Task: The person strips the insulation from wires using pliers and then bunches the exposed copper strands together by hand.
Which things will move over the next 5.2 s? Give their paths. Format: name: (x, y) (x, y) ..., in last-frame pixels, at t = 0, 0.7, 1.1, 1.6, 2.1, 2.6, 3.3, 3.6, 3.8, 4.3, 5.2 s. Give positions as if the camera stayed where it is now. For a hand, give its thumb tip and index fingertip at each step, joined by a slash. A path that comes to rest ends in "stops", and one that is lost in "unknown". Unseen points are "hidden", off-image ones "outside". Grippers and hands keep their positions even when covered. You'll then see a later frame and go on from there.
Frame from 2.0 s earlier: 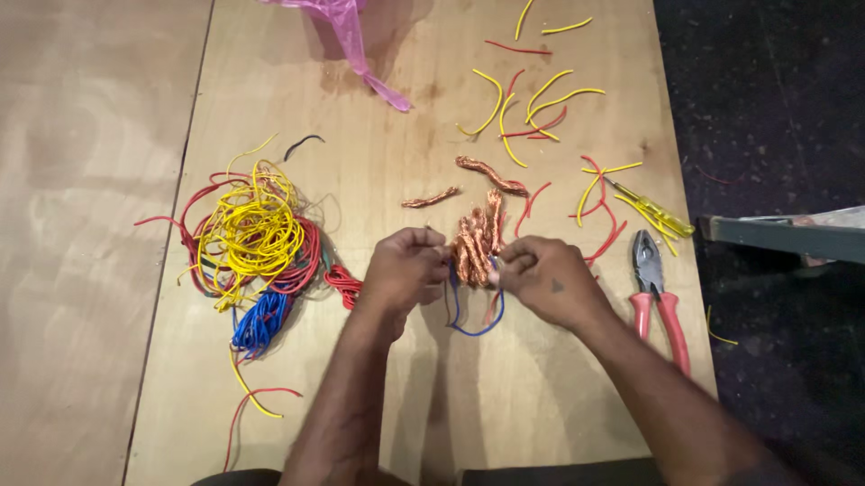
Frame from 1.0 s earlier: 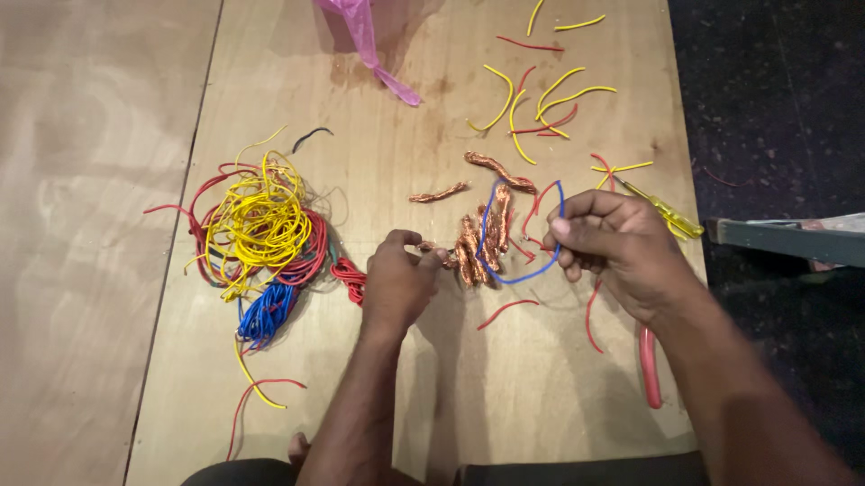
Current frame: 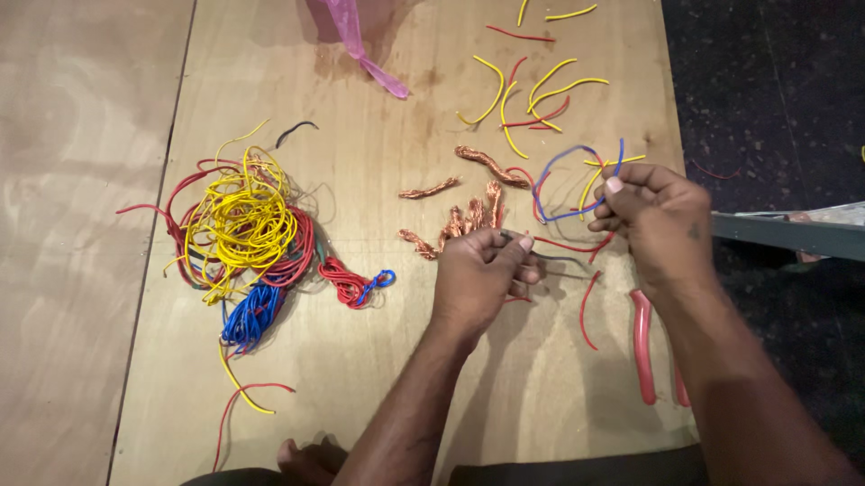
bunch of twisted copper strands: (469, 223) (469, 223) (472, 233) (458, 232) (464, 237) (471, 236) (499, 268) (505, 271) (492, 278) (477, 274) (492, 280)
short blue wire: (541, 203) (371, 218) (275, 227) stops
short black wire: (546, 257) (394, 288) (303, 307) stops
red insulation scrap: (514, 246) (514, 246) (514, 246) (514, 246) (516, 251) (543, 239) (582, 221) stops
left hand: (526, 239)/(531, 250) (310, 229)/(300, 226) (448, 238)/(404, 232) (422, 230)/(411, 178) (438, 223)/(423, 223) (448, 216)/(432, 212) (493, 236)/(508, 242) (477, 255)/(498, 247) (461, 244)/(491, 249) (504, 251)/(508, 257) (487, 258)/(521, 253)
right hand: (608, 184)/(607, 179) (522, 250)/(519, 244) (516, 240)/(516, 217) (524, 193)/(514, 176) (517, 237)/(511, 231) (550, 215)/(553, 211) (495, 279)/(492, 248) (529, 267)/(511, 250) (493, 267)/(476, 250) (512, 259)/(500, 253) (555, 222)/(551, 212)

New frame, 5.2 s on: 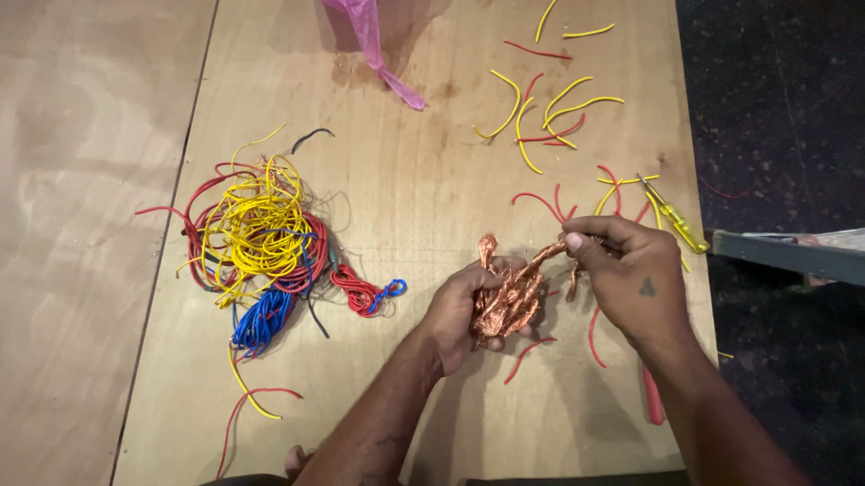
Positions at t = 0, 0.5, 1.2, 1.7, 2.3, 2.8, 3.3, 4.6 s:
bunch of twisted copper strands: (507, 297) (499, 292) (508, 305) (494, 275) (529, 267) (506, 277) (491, 278) (547, 302)
left hand: (500, 272)/(534, 269) (484, 271)/(511, 262) (503, 254)/(537, 287) (474, 248)/(487, 238) (443, 252)/(472, 258) (496, 242)/(536, 257) (521, 284)/(523, 267) (553, 353)/(540, 336)
right hand: (569, 240)/(565, 230) (598, 219)/(591, 207) (522, 259)/(503, 241) (502, 275)/(505, 240) (515, 262)/(508, 242) (512, 263)/(508, 229) (595, 236)/(559, 179) (517, 269)/(537, 295)

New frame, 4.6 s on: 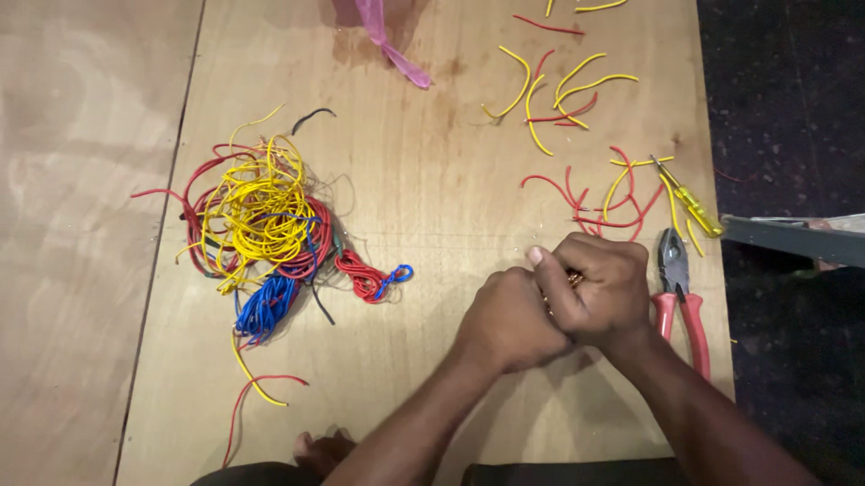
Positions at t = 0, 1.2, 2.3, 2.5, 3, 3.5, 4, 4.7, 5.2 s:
bunch of twisted copper strands: (562, 289) (590, 319) (566, 302) (567, 306) (591, 303) (595, 351) (590, 323) (564, 279) (553, 273)
left hand: (568, 340)/(553, 323) (594, 396)/(602, 393) (589, 306)/(575, 307) (577, 302)/(558, 290) (606, 383)/(615, 376) (599, 416)/(615, 421) (615, 373)/(601, 358) (563, 303)/(551, 305) (571, 306)/(567, 300)
right hand: (533, 254)/(554, 281) (722, 229)/(606, 279) (554, 228)/(591, 266) (556, 236)/(588, 269) (689, 181)/(576, 250) (677, 289)/(637, 363) (577, 234)/(624, 282) (579, 196)/(563, 249) (572, 208)/(562, 260)

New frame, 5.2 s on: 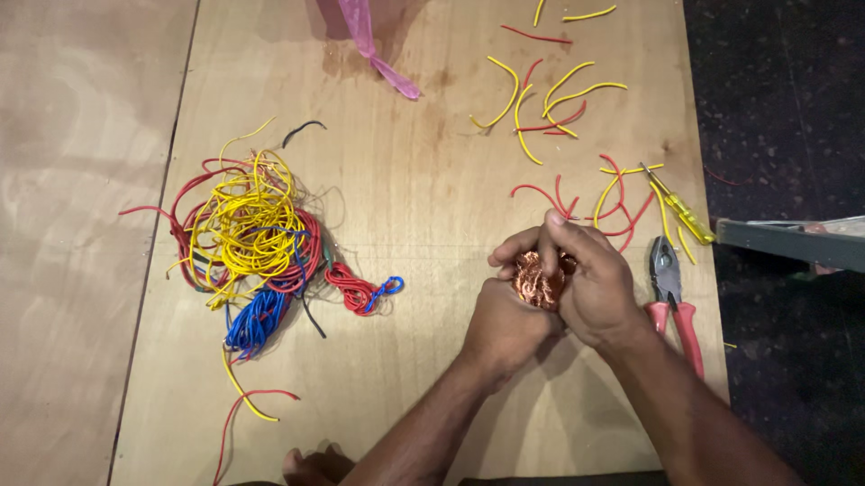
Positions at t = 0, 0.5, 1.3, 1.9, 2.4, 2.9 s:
bunch of twisted copper strands: (541, 281) (536, 270) (516, 263) (539, 286) (544, 294) (540, 307)
left hand: (560, 314)/(556, 308) (569, 292)/(551, 249) (497, 243)/(496, 243) (526, 236)/(570, 252) (545, 260)/(573, 274) (569, 322)/(576, 319)
right hand: (558, 215)/(549, 268) (564, 211)/(513, 220) (539, 232)/(536, 199) (557, 245)/(557, 179) (567, 219)/(519, 203) (525, 261)/(500, 230)

